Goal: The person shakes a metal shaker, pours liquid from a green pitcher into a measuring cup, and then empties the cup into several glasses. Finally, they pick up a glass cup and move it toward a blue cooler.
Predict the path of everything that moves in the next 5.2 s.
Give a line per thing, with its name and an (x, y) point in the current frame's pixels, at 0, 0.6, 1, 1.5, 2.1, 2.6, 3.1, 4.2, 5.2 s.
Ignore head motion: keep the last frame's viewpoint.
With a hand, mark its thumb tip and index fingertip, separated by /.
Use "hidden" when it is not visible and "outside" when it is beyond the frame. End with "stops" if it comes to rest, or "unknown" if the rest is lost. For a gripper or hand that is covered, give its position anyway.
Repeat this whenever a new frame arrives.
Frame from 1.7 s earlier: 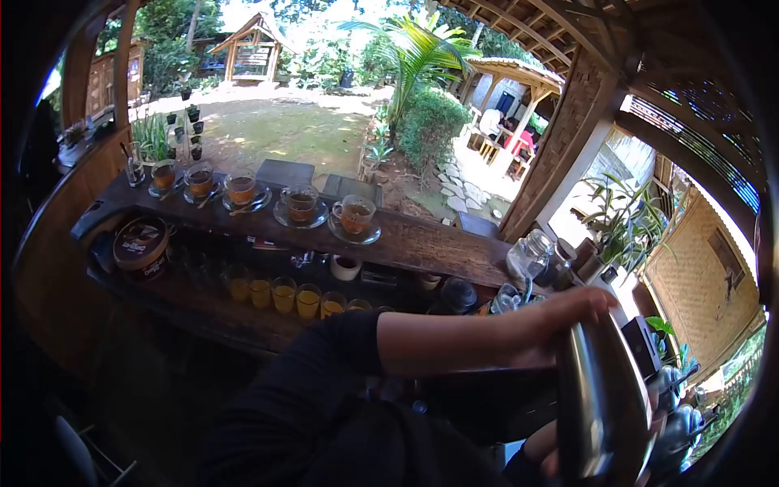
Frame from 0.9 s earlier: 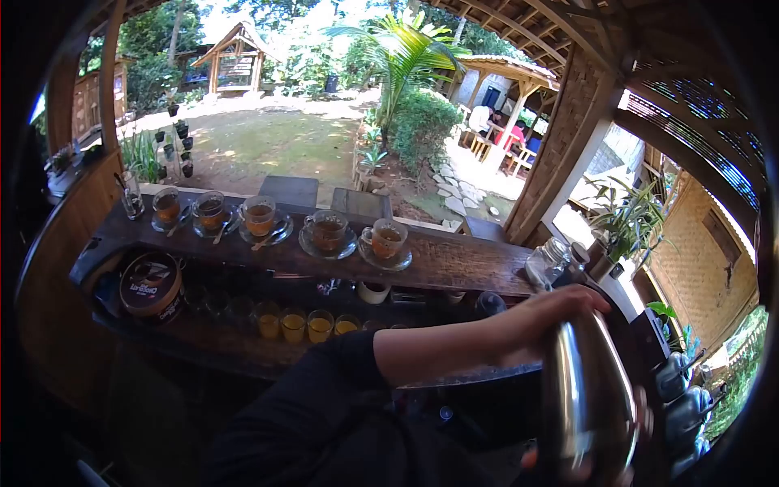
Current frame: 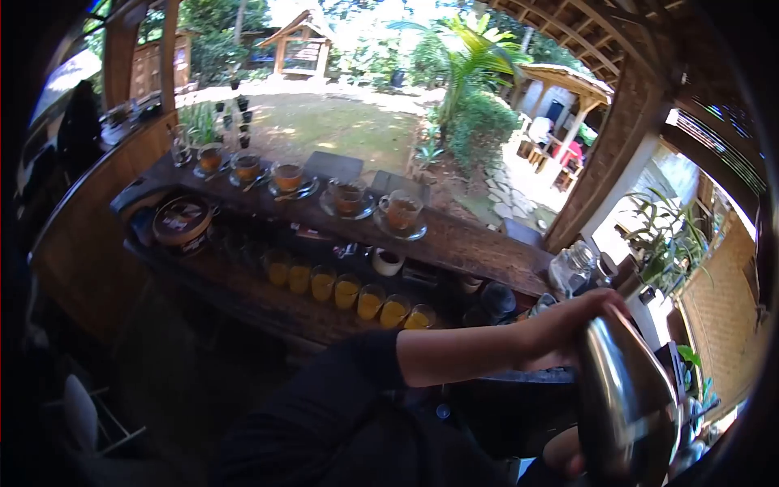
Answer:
steel cocktail shaker: (624, 396) (608, 382) (597, 395) (587, 359) (542, 274) (529, 304) (429, 304) (406, 380) (292, 305)
small steel shaker cap: hidden hidden hidden hidden hidden hidden (488, 286) hidden (440, 345)
left hand: (604, 290)/(620, 311) (584, 294)/(593, 305) (577, 304)/(586, 311) (564, 284)/(574, 294) (502, 236)/(519, 247) (480, 221)/(500, 234) (402, 301)/(414, 314) (396, 408)/(379, 371) (296, 338)/(292, 302)

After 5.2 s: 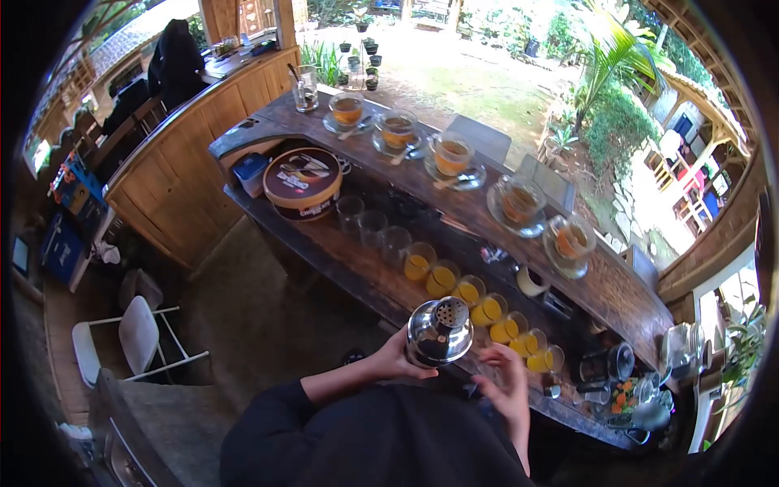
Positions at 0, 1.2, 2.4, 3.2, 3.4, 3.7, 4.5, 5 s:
steel cocktail shaker: (438, 334) (423, 295) (431, 256) (417, 226) (417, 225) (432, 257) (489, 361) (572, 394)
small steel shaker cap: (551, 388) (551, 388) (551, 388) (551, 388) (551, 388) (551, 388) (554, 392) (606, 402)
left hand: (434, 375)/(437, 328) (395, 255)/(414, 259) (376, 228)/(412, 236) (369, 219)/(406, 221) (370, 219)/(408, 221) (379, 228)/(414, 236) (483, 361)/(500, 328) (571, 418)/(591, 378)
right hand: (476, 381)/(494, 349) (402, 329)/(444, 304) (450, 330)/(446, 338) (448, 329)/(447, 337) (447, 329)/(447, 337) (448, 332)/(447, 338) (547, 391)/(566, 386) (600, 412)/(620, 398)

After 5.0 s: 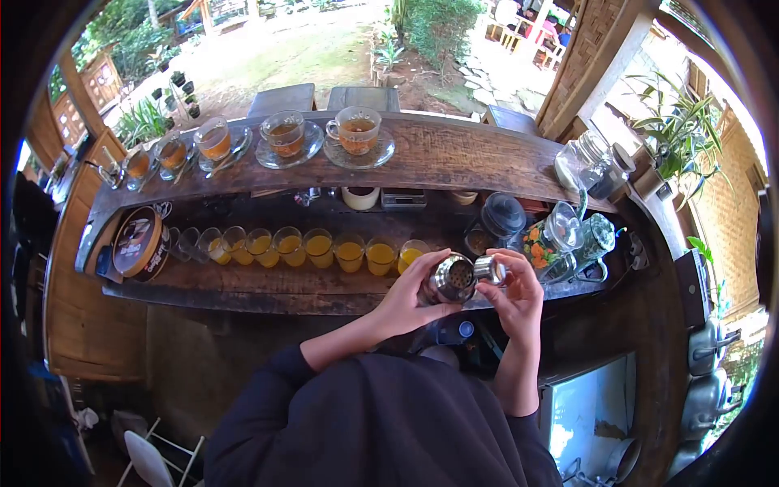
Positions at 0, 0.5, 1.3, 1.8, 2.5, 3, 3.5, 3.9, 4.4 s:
steel cocktail shaker: (448, 280) (475, 255) stops
small steel shaker cap: (489, 269) (500, 254) (488, 234) stops
green mottled pitcher: (587, 243) (587, 243) (587, 243) (587, 243) (585, 266) (594, 308) (594, 315) (570, 314) (552, 310)
clear plastic measuring cup: hidden hidden (510, 263) (510, 263) (510, 258) (511, 282) (500, 307) (479, 316) (456, 322)
left hand: (454, 309)/(447, 253) (488, 280)/(474, 231) (486, 284)/(453, 229) (498, 314)/(498, 296) (517, 302)/(510, 261) (503, 313)/(505, 298) (488, 326)/(495, 304) (469, 330)/(475, 307) (446, 338)/(450, 313)
right hand: (479, 286)/(496, 258) (491, 259)/(496, 236) (590, 280)/(589, 275) (613, 258)/(608, 251) (614, 276)/(619, 268) (627, 319)/(633, 307) (637, 312)/(635, 294) (601, 293)/(596, 282) (593, 280)/(590, 260)

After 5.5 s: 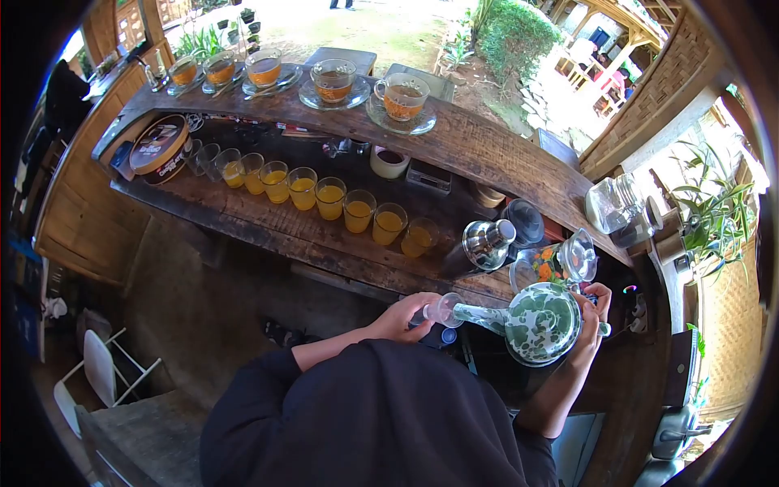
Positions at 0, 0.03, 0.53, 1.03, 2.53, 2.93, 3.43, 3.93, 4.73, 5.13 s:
green mottled pitcher: (542, 324) (542, 324) (534, 357) (581, 360) (598, 294) stops
clear plastic measuring cup: (443, 310) (443, 310) (444, 311) (414, 290) (195, 166) (198, 161) (198, 161) (201, 157) (223, 191) (213, 229)
left hand: (429, 326)/(440, 299) (430, 326)/(441, 299) (434, 327)/(444, 299) (418, 312)/(424, 290) (190, 182)/(186, 166) (188, 178)/(188, 160) (184, 172)/(189, 156) (182, 165)/(191, 149) (232, 212)/(226, 198) (225, 249)/(217, 232)
right hand: (589, 305)/(582, 289) (589, 305)/(586, 289) (577, 343)/(580, 334) (614, 382)/(618, 374) (598, 320)/(597, 315) (594, 328)/(591, 320) (590, 341)/(587, 333) (580, 345)/(582, 343) (590, 337)/(591, 327) (604, 325)/(604, 317)

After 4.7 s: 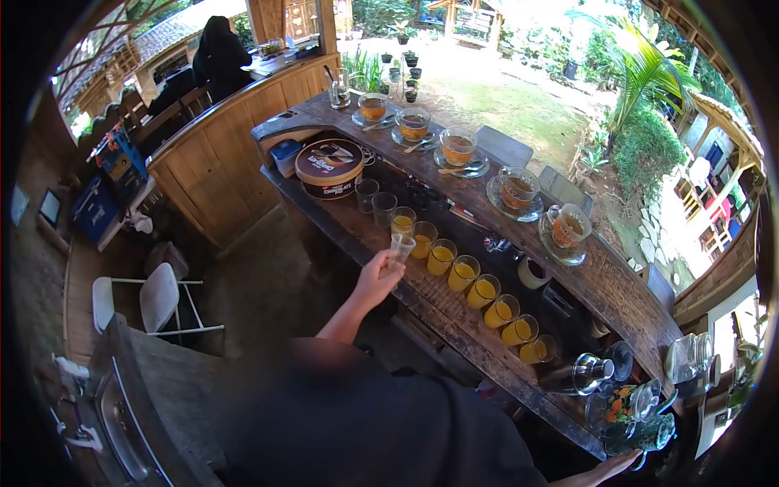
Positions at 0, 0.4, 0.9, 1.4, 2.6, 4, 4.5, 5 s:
green mottled pitcher: (643, 433) (646, 433) (637, 447) outside (598, 474) (598, 484) (610, 475) (625, 448)
clear plastic measuring cup: (399, 248) (380, 278) (412, 307) (540, 396) (548, 438) (532, 401) (467, 311) (404, 252)
left hand: (401, 271)/(399, 255) (385, 300)/(382, 282) (413, 330)/(414, 311) (528, 413)/(540, 401) (536, 444)/(551, 434) (523, 414)/(538, 397) (471, 329)/(472, 306) (408, 269)/(402, 255)
right hand: (624, 468)/(628, 461) (638, 462)/(642, 455) (651, 471)/(655, 465) outside (651, 469)/(634, 454) outside outside (636, 472)/(639, 465)

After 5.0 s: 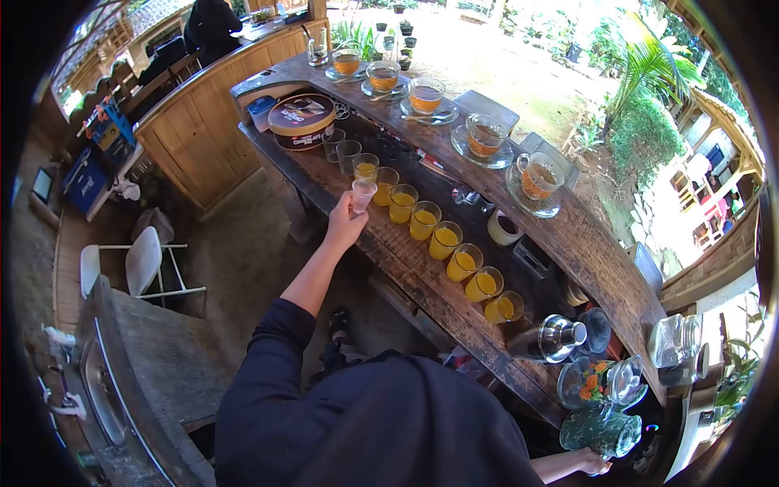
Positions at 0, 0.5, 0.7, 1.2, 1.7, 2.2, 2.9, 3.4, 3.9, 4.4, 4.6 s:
green mottled pitcher: (601, 432) (622, 410) stops
clear plastic measuring cup: (362, 195) (365, 179) (366, 178) (367, 179) (366, 177) (361, 185) (504, 360) (552, 436) (580, 423) hidden hidden
left hand: (365, 212)/(360, 198) (362, 195)/(358, 181) (360, 194)/(358, 180) (358, 193)/(358, 176) (355, 190)/(359, 174) (354, 200)/(355, 181) (494, 380)/(508, 369) (521, 424)/(544, 410) (469, 358)/(487, 350) (429, 327)/(447, 318) (404, 257)/(417, 252)
right hand: (612, 461)/(616, 454) (629, 437)/(628, 429) (629, 439)/(628, 433) (630, 437)/(630, 434) (630, 437)/(631, 434) (628, 441)/(629, 434) (595, 454)/(599, 450) (546, 435)/(562, 431) (581, 420)/(591, 421) (569, 430)/(580, 432) (572, 466)/(579, 464)

